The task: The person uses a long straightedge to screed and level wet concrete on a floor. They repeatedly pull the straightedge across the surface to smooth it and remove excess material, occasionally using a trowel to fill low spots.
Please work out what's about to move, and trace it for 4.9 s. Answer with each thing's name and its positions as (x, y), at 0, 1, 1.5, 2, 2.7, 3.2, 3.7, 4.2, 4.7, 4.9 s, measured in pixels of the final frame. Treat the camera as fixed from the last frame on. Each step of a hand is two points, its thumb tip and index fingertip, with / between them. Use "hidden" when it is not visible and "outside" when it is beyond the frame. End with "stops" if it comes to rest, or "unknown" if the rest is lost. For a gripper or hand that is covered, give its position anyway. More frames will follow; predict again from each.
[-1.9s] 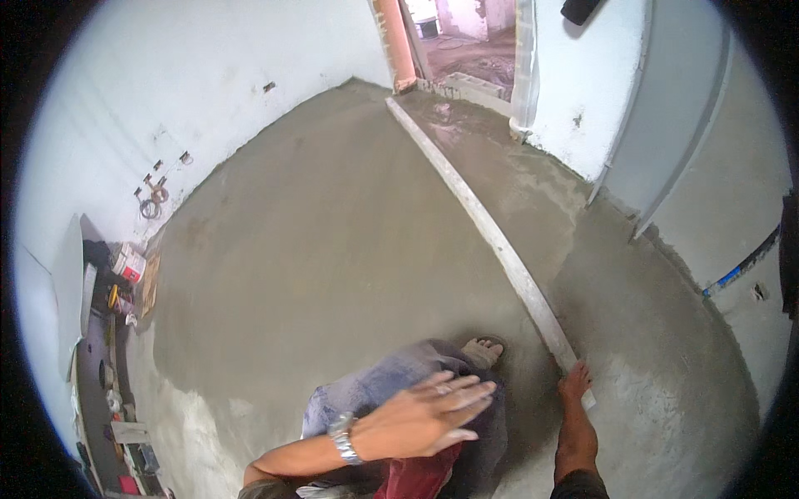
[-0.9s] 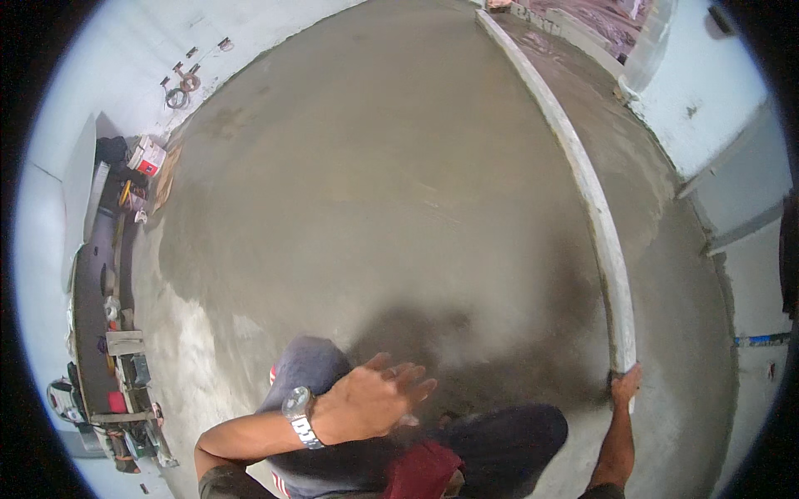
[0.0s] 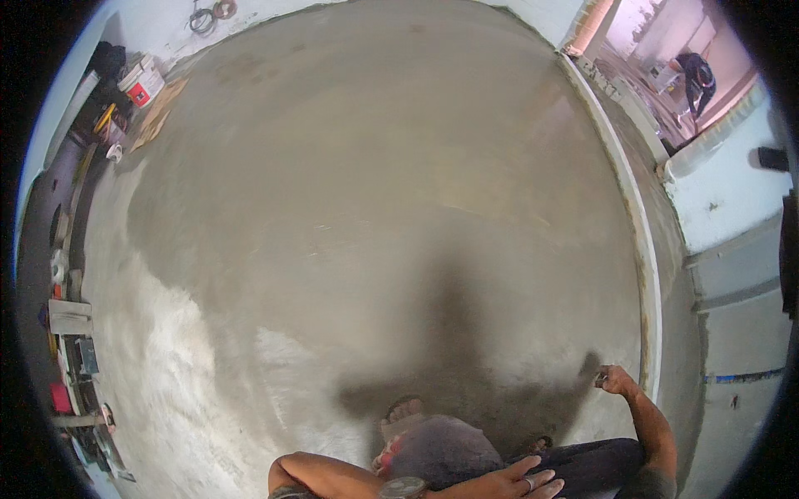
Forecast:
long aluminum straightedge: (633, 200) (678, 248) (710, 225) hidden hidden hidden hidden hidden hidden hidden
left hand: outside (565, 438)/(571, 403) (527, 400)/(522, 369) unknown
right hand: (594, 385)/(599, 375) (624, 407)/(644, 400) (649, 419)/(660, 412) (701, 448)/(710, 408) (612, 81)/(649, 152) (558, 101)/(577, 126) outside/(415, 15) (178, 28)/(205, 31) (146, 43)/(159, 44) (151, 36)/(160, 37)

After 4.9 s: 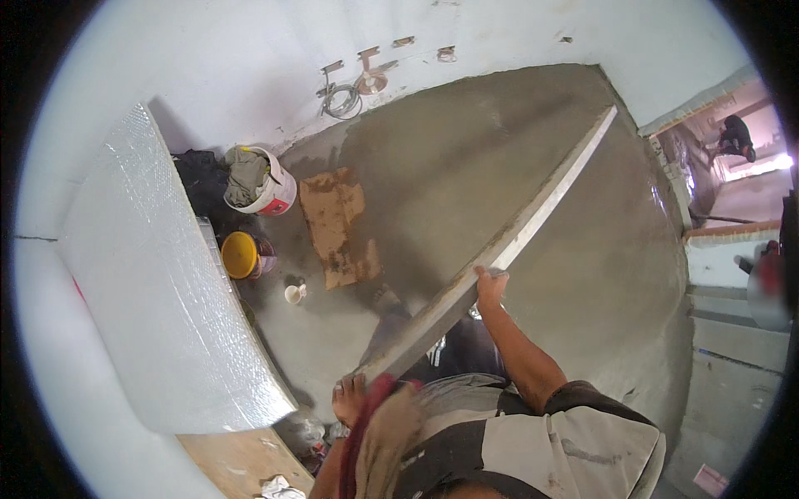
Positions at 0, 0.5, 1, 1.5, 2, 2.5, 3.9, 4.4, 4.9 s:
long aluminum straightedge: (499, 253) (465, 179) (431, 122) (434, 108) (444, 109) (441, 102) (429, 95) (415, 98) (409, 100)
left hand: (370, 388)/(362, 378) (320, 300)/(315, 281) (297, 211)/(296, 203) (316, 191)/(316, 171) (363, 161)/(362, 147) (367, 148)/(363, 136) (365, 125)/(362, 112) (366, 124)/(367, 112) (375, 131)/(376, 120)
right hand: (480, 265)/(495, 268) (448, 203)/(465, 211) (422, 147)/(438, 156) (420, 126)/(435, 134) (437, 114)/(449, 120) (432, 104)/(448, 111) (420, 100)/(441, 99) (404, 143)/(421, 135) (405, 165)/(420, 159)

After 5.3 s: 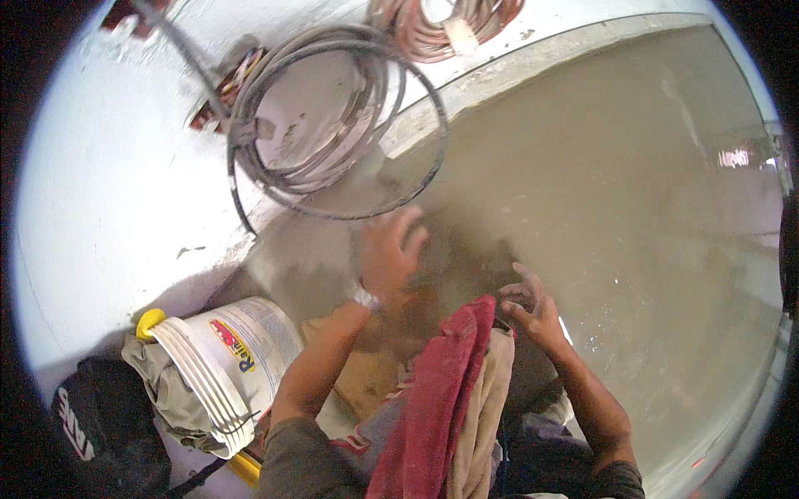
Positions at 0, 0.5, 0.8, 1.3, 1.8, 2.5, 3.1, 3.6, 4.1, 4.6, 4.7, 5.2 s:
long aluminum straightedge: (514, 69) (531, 61) (535, 44) (588, 42) (593, 38) (573, 44) (577, 46) (597, 43) stops
left hand: (420, 234)/(412, 212) (395, 159)/(371, 139) (393, 149)/(366, 136) (410, 133)/(385, 113) (462, 100)/(437, 77) (475, 98)/(464, 67) (482, 102)/(475, 68) (499, 98)/(494, 62) (497, 101)/(492, 65) (518, 101)/(514, 59) (521, 97)/(523, 55) (512, 98)/(531, 59)
right hand: (505, 306)/(518, 266) (490, 319)/(499, 280) (474, 311)/(486, 273) (497, 314)/(511, 278) (507, 321)/(521, 286) (504, 315)/(515, 281) (506, 314)/(520, 280) (497, 311)/(511, 277) (500, 309)/(513, 276) (513, 311)/(526, 277) (515, 310)/(528, 276) (520, 315)/(534, 283)

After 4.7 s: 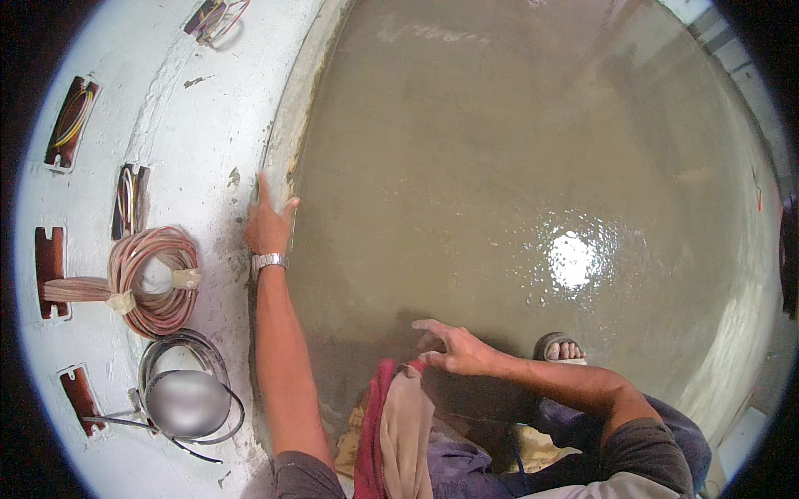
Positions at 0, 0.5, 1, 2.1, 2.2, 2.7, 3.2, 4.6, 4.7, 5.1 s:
long aluminum straightedge: (297, 90) (301, 95) (310, 85) (342, 70) (346, 73) (357, 80) (363, 90) (392, 71) (396, 70) (406, 61)
left hand: (293, 204)/(262, 176) (291, 208)/(268, 173) (300, 199)/(278, 162) (326, 206)/(305, 165) (329, 213)/(308, 171) (344, 214)/(323, 172) (355, 221)/(334, 179) (377, 219)/(360, 177) (379, 223)/(361, 179) (384, 219)/(367, 172)
right hand: (427, 358)/(417, 323) (436, 357)/(427, 323) (425, 367)/(416, 332) (426, 367)/(419, 331) (426, 367)/(419, 331) (424, 369)/(417, 333) (423, 379)/(413, 342) (614, 366)/(619, 326) stops

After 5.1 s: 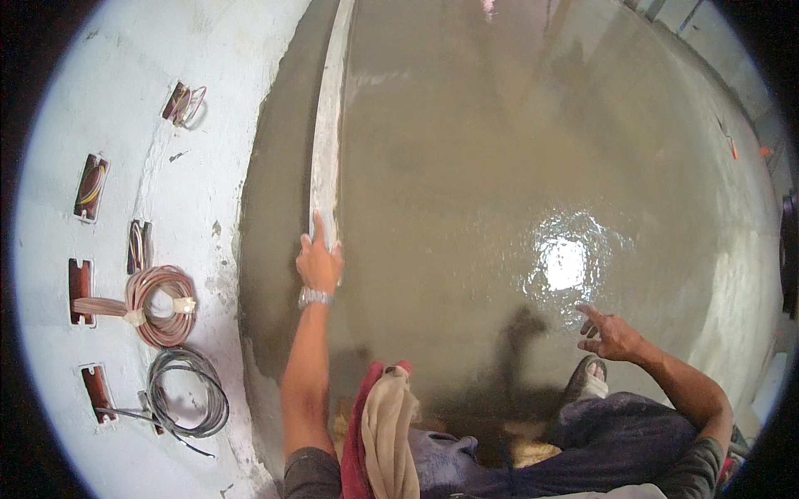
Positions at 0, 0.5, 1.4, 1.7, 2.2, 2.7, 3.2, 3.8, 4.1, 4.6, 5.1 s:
long aluminum straightedge: (328, 115) (339, 97) (352, 104) (358, 104) (366, 104) (377, 103) (389, 104) (400, 105) (410, 108) (414, 94) (416, 95)
left hand: (335, 249)/(313, 213) (346, 249)/(323, 212) (360, 248)/(339, 212) (365, 241)/(343, 202) (374, 244)/(353, 205) (385, 248)/(364, 209) (394, 250)/(374, 211) (404, 239)/(387, 201) (415, 252)/(397, 210) (417, 254)/(395, 213) (411, 262)/(393, 221)
right hand: (582, 349)/(581, 309) (579, 349)/(579, 309) (582, 359)/(583, 315) (579, 357)/(578, 314) (578, 356)/(578, 314) (577, 358)/(577, 316) (577, 361)/(578, 318) (576, 365)/(577, 321) (581, 364)/(582, 322) (541, 349)/(526, 308) (535, 364)/(512, 327)

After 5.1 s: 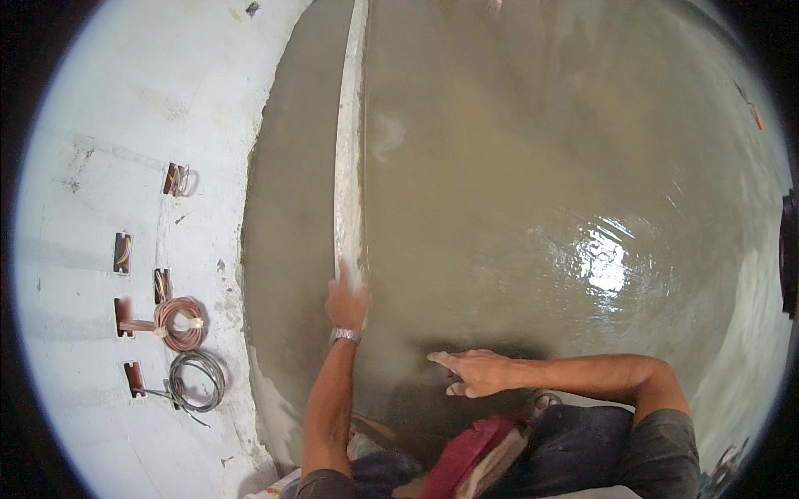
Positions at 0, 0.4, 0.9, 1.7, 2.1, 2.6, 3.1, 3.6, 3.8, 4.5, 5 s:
long aluminum straightedge: (348, 137) (350, 133) (355, 135) (374, 148) (380, 139) (394, 131) (405, 127) (422, 114) (429, 112) (445, 106) (461, 114)
left hand: (363, 288)/(339, 255) (366, 284)/(340, 251) (371, 287)/(348, 254) (391, 282)/(369, 247) (401, 278)/(379, 243) (415, 274)/(391, 238) (427, 270)/(406, 234) (441, 266)/(422, 229) (446, 272)/(428, 236) (464, 259)/(445, 220) (482, 267)/(463, 227)
right hand: (449, 392)/(432, 354) (438, 392)/(420, 355) (437, 395)/(418, 358) (446, 402)/(427, 365) (455, 401)/(439, 363) (458, 398)/(442, 361) (464, 399)/(448, 361) (469, 393)/(453, 356) (473, 393)/(458, 355) (478, 392)/(466, 351) (484, 393)/(472, 355)

